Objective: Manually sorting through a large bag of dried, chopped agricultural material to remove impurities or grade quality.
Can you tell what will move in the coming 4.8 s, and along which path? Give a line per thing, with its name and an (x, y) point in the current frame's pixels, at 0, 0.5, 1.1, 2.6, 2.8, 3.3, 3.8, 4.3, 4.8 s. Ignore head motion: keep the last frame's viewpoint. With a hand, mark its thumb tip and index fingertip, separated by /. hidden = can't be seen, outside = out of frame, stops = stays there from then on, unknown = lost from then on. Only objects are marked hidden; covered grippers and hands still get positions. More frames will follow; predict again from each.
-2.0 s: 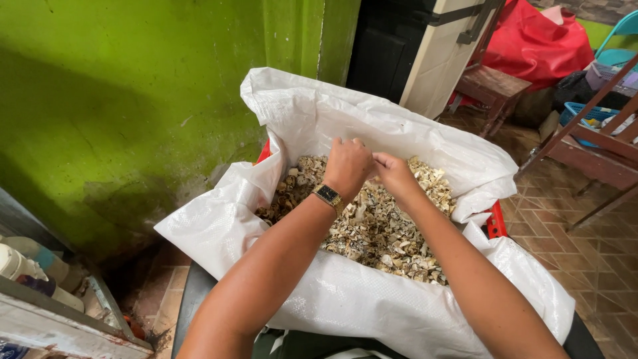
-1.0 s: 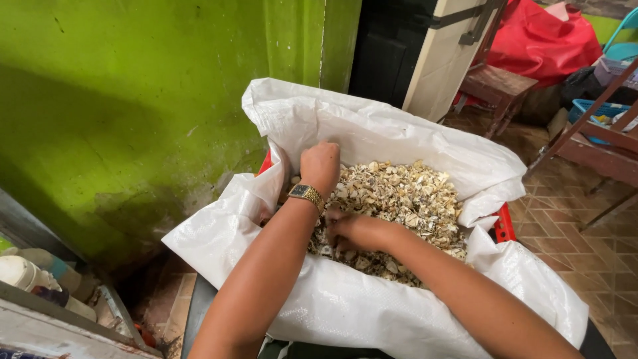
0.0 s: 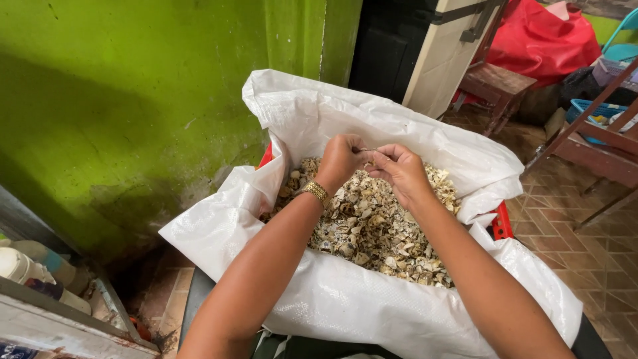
small clump of dried pieces: (365, 153) (375, 158) (375, 160) (374, 161) (383, 159) (389, 164) (364, 163) stops
left hand: (371, 156)/(368, 156) (377, 161)/(376, 157) (375, 165)/(379, 163) (374, 152)/(369, 163) (361, 177)/(355, 178) (356, 203)/(352, 200) (367, 169)/(363, 164) (366, 161)/(360, 168) (366, 163)/(364, 170)
right hand: (375, 154)/(376, 153) (381, 155)/(383, 157) (381, 153)/(379, 159) (371, 167)/(369, 161) (381, 163)/(376, 160) (382, 166)/(379, 160) (371, 166)/(370, 163) (368, 169)/(369, 165) (374, 164)/(370, 159)

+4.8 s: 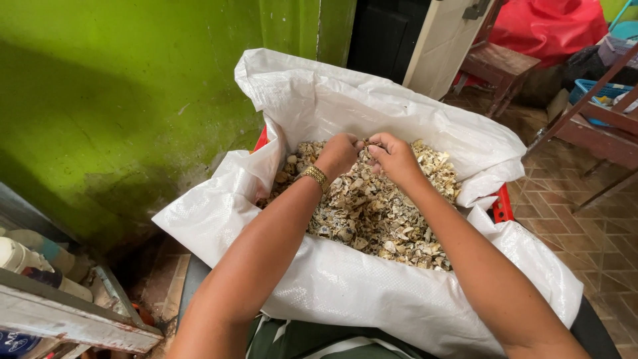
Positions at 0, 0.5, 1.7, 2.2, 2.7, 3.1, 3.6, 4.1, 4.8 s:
small clump of dried pieces: (365, 144) (367, 148) (369, 149) (373, 143) (376, 145) (374, 141) (371, 135) (378, 134) (380, 137)
left hand: (365, 147)/(363, 154) (366, 118)/(369, 145) (372, 149)/(370, 149) (372, 150)/(374, 145) (377, 148)/(386, 143) (368, 148)/(370, 152) (370, 131)/(365, 130) (384, 145)/(381, 138) (380, 145)/(385, 143)
right hand: (373, 147)/(369, 143) (358, 152)/(368, 140) (374, 147)/(366, 141) (380, 142)/(376, 136) (380, 141)/(380, 129) (379, 142)/(371, 141) (364, 140)/(370, 128) (380, 135)/(378, 142) (381, 137)/(378, 144)

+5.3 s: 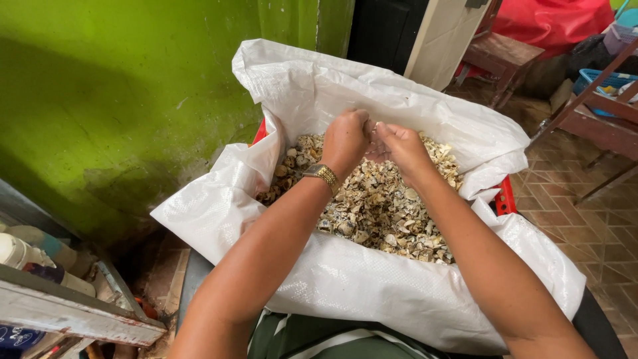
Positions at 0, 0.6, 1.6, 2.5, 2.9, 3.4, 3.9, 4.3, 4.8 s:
pile of dried chopped material: (373, 203) (373, 203) (373, 203) (373, 203) (373, 203) (373, 203) (384, 184) (376, 196) (376, 196)
small clump of dried pieces: hidden hidden hidden hidden hidden hidden hidden (364, 150) (374, 137)
left hand: (374, 127)/(367, 136) (368, 117)/(375, 132) (374, 137)/(367, 145) (374, 141)/(371, 142) (368, 137)/(368, 137) (358, 141)/(358, 145) (354, 143)/(350, 139) (352, 141)/(347, 138) (374, 139)/(375, 129)
right hand: (380, 123)/(371, 135) (367, 130)/(369, 125) (371, 130)/(372, 124) (387, 126)/(375, 123) (377, 132)/(372, 119) (372, 147)/(367, 150) (336, 236)/(334, 222) (355, 167)/(360, 154) (377, 130)/(369, 127)

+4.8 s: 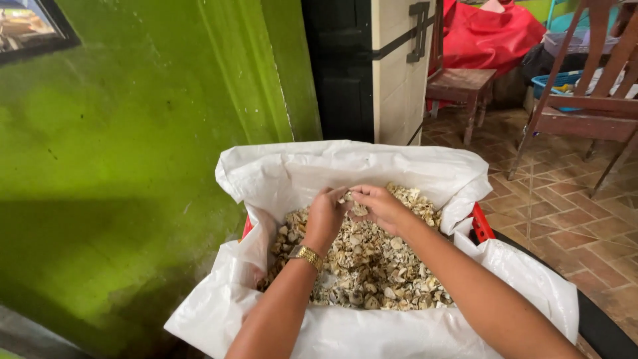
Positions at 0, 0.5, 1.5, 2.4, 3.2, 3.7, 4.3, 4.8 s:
left hand: (351, 204)/(350, 194) (355, 207)/(355, 198) (347, 202)/(348, 201) (346, 195)/(351, 204) (344, 188)/(354, 211) (340, 190)/(349, 203) (348, 195)/(355, 208) (349, 207)/(349, 206)
right hand: (351, 196)/(345, 194) (354, 197)/(353, 200) (344, 205)/(347, 202) (348, 196)/(349, 199) (351, 194)/(351, 197) (351, 190)/(349, 193) (354, 193)/(351, 193) (363, 206)/(357, 199)

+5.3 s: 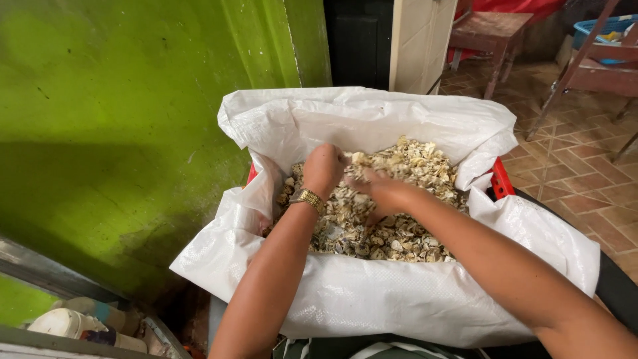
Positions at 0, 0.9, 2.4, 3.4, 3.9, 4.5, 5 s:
handful of dried flakes: hidden (363, 154) (361, 176) (367, 162) (380, 173) (375, 163) (373, 166)
left hand: (349, 163)/(346, 166) (349, 151)/(347, 164) (354, 211)/(339, 208) (346, 180)/(339, 179) (341, 177)/(336, 182) (337, 180)/(334, 191) (337, 181)/(334, 193)
right hand: (369, 228)/(351, 183) (359, 177)/(368, 143) (375, 178)/(359, 170) (365, 181)/(365, 150) (363, 153)/(369, 166) (364, 158)/(364, 164) (371, 160)/(360, 157)

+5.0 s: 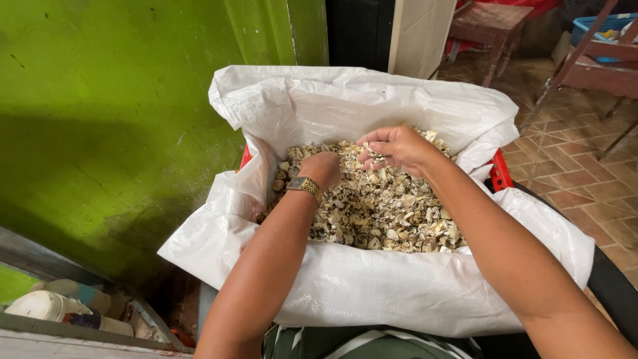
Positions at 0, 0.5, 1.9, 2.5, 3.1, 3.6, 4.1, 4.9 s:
left hand: (334, 167)/(330, 179) (335, 169)/(331, 180) (311, 170)/(308, 171) (336, 213)/(331, 208) (354, 167)/(353, 165) (345, 159)/(346, 162) stops
right hand: (371, 146)/(360, 143) (372, 134)/(364, 138) (362, 187)/(351, 174) (356, 241)/(350, 233) (361, 159)/(357, 168) (366, 144)/(368, 163) (371, 152)/(365, 158) (367, 150)/(364, 158)

